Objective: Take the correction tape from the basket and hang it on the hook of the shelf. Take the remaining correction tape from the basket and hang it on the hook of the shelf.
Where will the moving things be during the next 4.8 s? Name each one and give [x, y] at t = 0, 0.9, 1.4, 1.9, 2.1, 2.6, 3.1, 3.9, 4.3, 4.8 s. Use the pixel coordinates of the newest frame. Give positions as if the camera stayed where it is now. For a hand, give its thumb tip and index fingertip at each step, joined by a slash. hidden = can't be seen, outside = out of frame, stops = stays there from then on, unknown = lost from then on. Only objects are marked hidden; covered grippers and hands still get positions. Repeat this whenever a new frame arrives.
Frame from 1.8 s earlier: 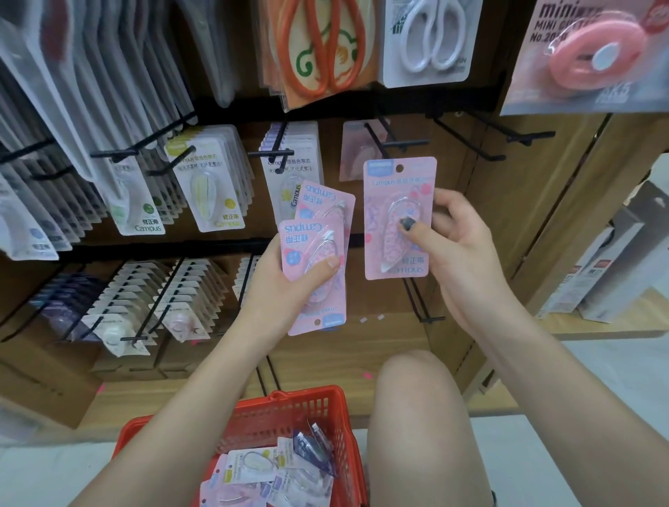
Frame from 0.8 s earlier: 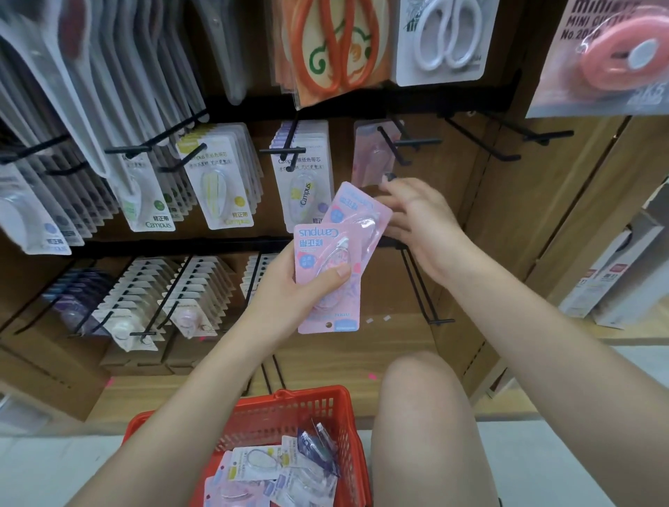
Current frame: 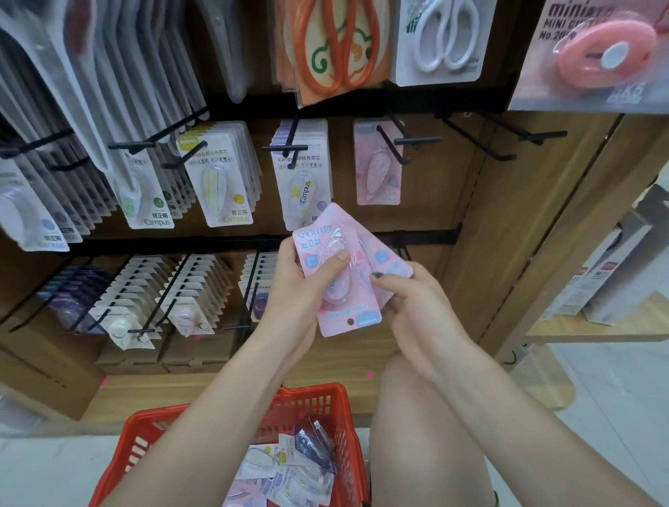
pink correction tape pack: [338, 277] [395, 287] [427, 284] [415, 251] [447, 250] [453, 232] [407, 210] [383, 172] [385, 166] [385, 166]
pink correction tape pack: [374, 261] [335, 242] [366, 253] [359, 242] [380, 221] [394, 212] [365, 169] hidden hidden hidden
left hand: [349, 256]/[324, 238] [340, 238]/[330, 213] [371, 242]/[370, 223] [374, 238]/[361, 218] [385, 227]/[382, 200] [397, 212]/[392, 193] [374, 189]/[369, 182] [354, 212]/[351, 217] [323, 274]/[334, 276] [203, 472]/[200, 465]
right hand: [373, 279]/[367, 260] [398, 302]/[398, 277] [438, 295]/[415, 260] [425, 230]/[431, 216] [465, 219]/[461, 208] [460, 234]/[443, 200] [408, 218]/[414, 195] [379, 179]/[391, 179] [373, 208]/[402, 194] [267, 434]/[265, 425]

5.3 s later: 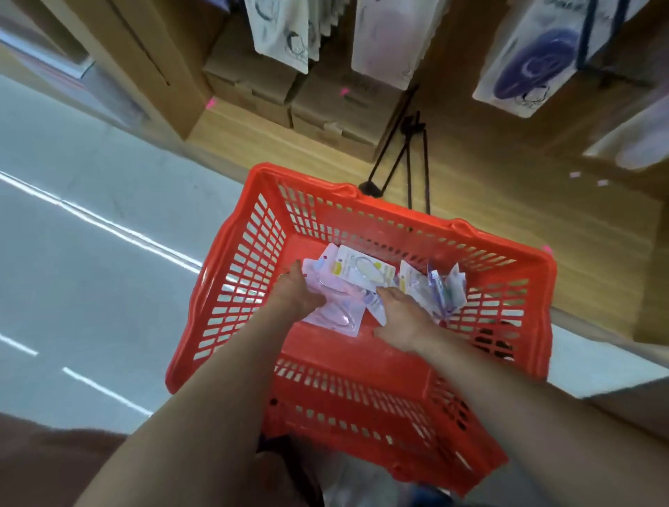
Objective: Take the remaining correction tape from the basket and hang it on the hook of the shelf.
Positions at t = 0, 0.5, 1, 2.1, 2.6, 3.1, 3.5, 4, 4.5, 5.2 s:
white and yellow correction tape pack: [365, 270] [365, 270] [349, 285] [371, 283] [451, 251] outside [525, 232] [404, 290] [380, 328] [398, 322]
pink correction tape pack: hidden hidden hidden [335, 342] [335, 342] [335, 342] [335, 342] [335, 342] [335, 342] [337, 360]
pink correction tape pack: hidden hidden hidden [300, 297] [389, 303] [357, 324] [341, 335] [327, 345] [330, 312] [347, 336]
pink correction tape pack: [337, 308] [337, 308] [335, 316] [316, 263] [413, 257] outside [536, 287] [400, 353] [366, 358] [379, 351]
left hand: [324, 301]/[298, 265] [323, 309]/[328, 257] [328, 311]/[321, 268] [316, 269]/[295, 257] [397, 254]/[384, 215] outside/[611, 168] [576, 267]/[492, 239] [342, 283]/[345, 293] [321, 328]/[309, 295] [339, 354]/[345, 330]
right hand: [374, 330]/[378, 288] [365, 304]/[363, 266] [356, 299]/[366, 276] [350, 284]/[363, 273] [443, 295]/[440, 244] outside [545, 228]/[533, 200] [389, 308]/[407, 273] [364, 335]/[384, 317] [383, 326]/[391, 309]

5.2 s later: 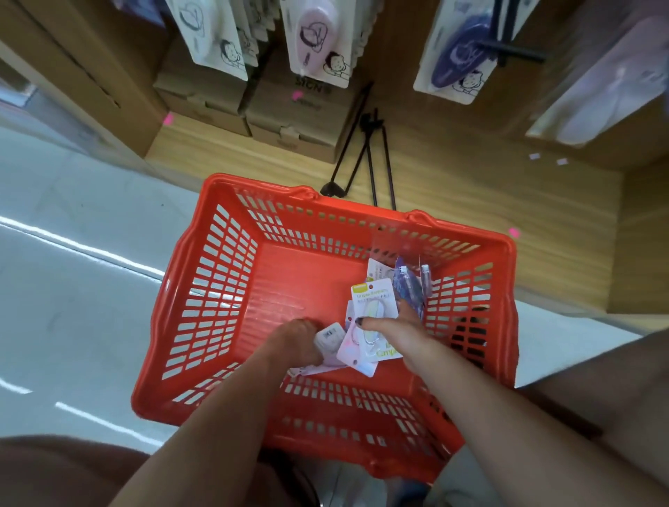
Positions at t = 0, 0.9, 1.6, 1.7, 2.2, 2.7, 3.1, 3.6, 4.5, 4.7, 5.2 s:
white and yellow correction tape pack: [376, 319] [495, 282] hidden hidden hidden hidden hidden hidden hidden hidden hidden
pink correction tape pack: [319, 364] [406, 455] hidden hidden hidden hidden hidden hidden hidden hidden hidden
pink correction tape pack: [328, 339] [457, 327] hidden hidden hidden hidden hidden hidden hidden hidden hidden
pink correction tape pack: [356, 350] [497, 379] outside outside hidden hidden hidden hidden hidden hidden hidden
left hand: [321, 357]/[326, 333] [362, 272]/[394, 273] unknown
right hand: [359, 325]/[368, 306] [491, 304]/[435, 264] unknown

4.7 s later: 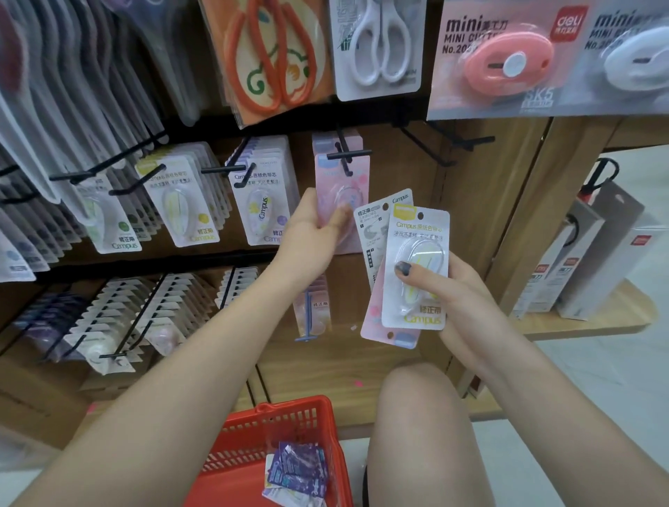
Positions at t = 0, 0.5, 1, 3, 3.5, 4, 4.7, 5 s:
white and yellow correction tape pack: [416, 267] [395, 267] [365, 286] hidden [383, 248] [343, 257] [259, 246] [247, 261]
pink correction tape pack: [343, 201] [317, 176] [317, 176] [317, 176] hidden hidden hidden hidden
pink correction tape pack: [374, 235] [358, 231] [304, 253] [339, 225] [338, 187] [294, 182] stops
pink correction tape pack: [383, 319] [362, 317] [333, 328] hidden [334, 271] [336, 323] [305, 296] [308, 312]
left hand: [346, 202]/[342, 201] [332, 220]/[336, 245] [307, 264]/[323, 250] [358, 230]/[325, 232] [327, 195]/[326, 194] [351, 294]/[320, 275] [248, 284]/[238, 277] [238, 298]/[227, 288]
right hand: [399, 271]/[396, 247] [380, 263]/[369, 248] [349, 275]/[329, 263] unknown

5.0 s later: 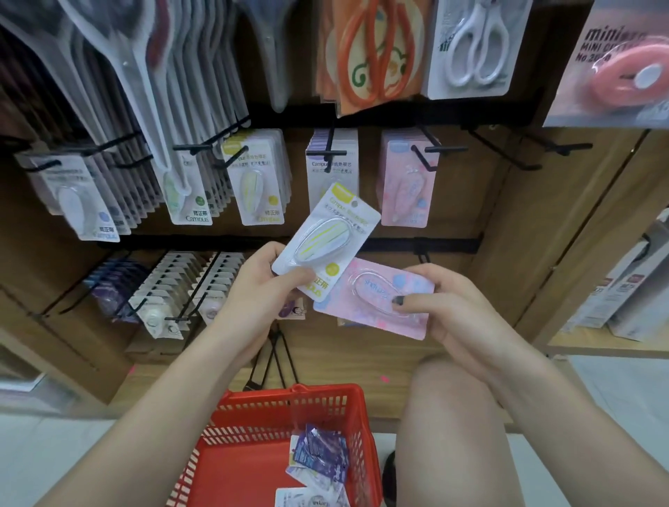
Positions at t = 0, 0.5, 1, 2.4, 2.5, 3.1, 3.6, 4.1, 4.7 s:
white and yellow correction tape pack: [326, 241] [239, 236] [210, 220] [214, 217] [215, 218] [222, 207] [245, 186] stops
pink correction tape pack: [374, 297] [395, 261] [417, 239] [432, 222] [431, 221] [419, 204] [412, 186] [411, 185] hidden
left hand: [316, 275]/[303, 265] [245, 278]/[232, 246] [225, 256]/[207, 244] [230, 251]/[220, 236] [230, 251]/[220, 237] [233, 239]/[224, 225] [253, 213]/[235, 204] [246, 282]/[230, 266] outside/[251, 480]
right hand: [395, 309]/[390, 282] [408, 287]/[400, 263] [417, 257]/[428, 238] [428, 243]/[445, 225] [428, 240]/[444, 223] [414, 223]/[427, 206] [406, 209]/[417, 195] [373, 278]/[383, 265] [315, 491]/[322, 459]

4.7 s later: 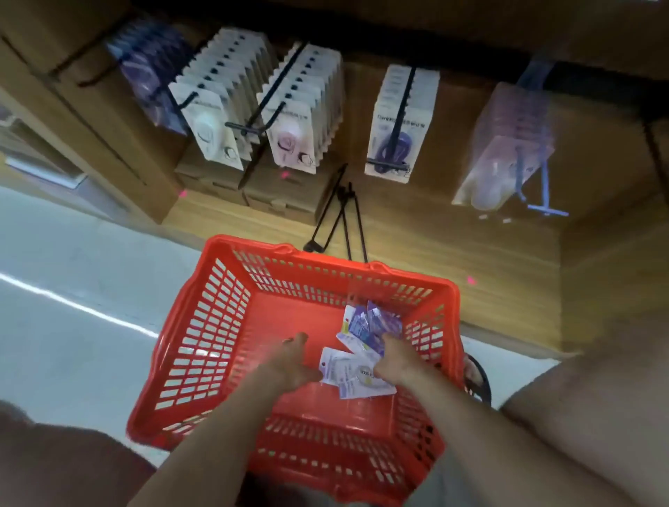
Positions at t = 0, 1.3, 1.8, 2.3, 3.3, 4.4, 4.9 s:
purple correction tape pack: [376, 326] [361, 345] [334, 338] [333, 327] [315, 252] [124, 119] [45, 169]
purple correction tape packs: [362, 328] [331, 333] [320, 321] [323, 336] [301, 288] [21, 157] outside
white and lilac correction tape packs: [355, 373] [331, 373] [328, 369] [317, 371] [260, 345] outside outside
left hand: [322, 375]/[302, 336] [319, 357]/[312, 338] [310, 347]/[316, 321] [304, 340]/[318, 332] [274, 217]/[237, 230] outside/[33, 125] outside
right hand: [371, 369]/[379, 340] [346, 361]/[366, 340] [326, 342]/[328, 324] [321, 332]/[318, 330] [302, 245]/[291, 245] [28, 84]/[95, 109] [16, 120]/[15, 13]

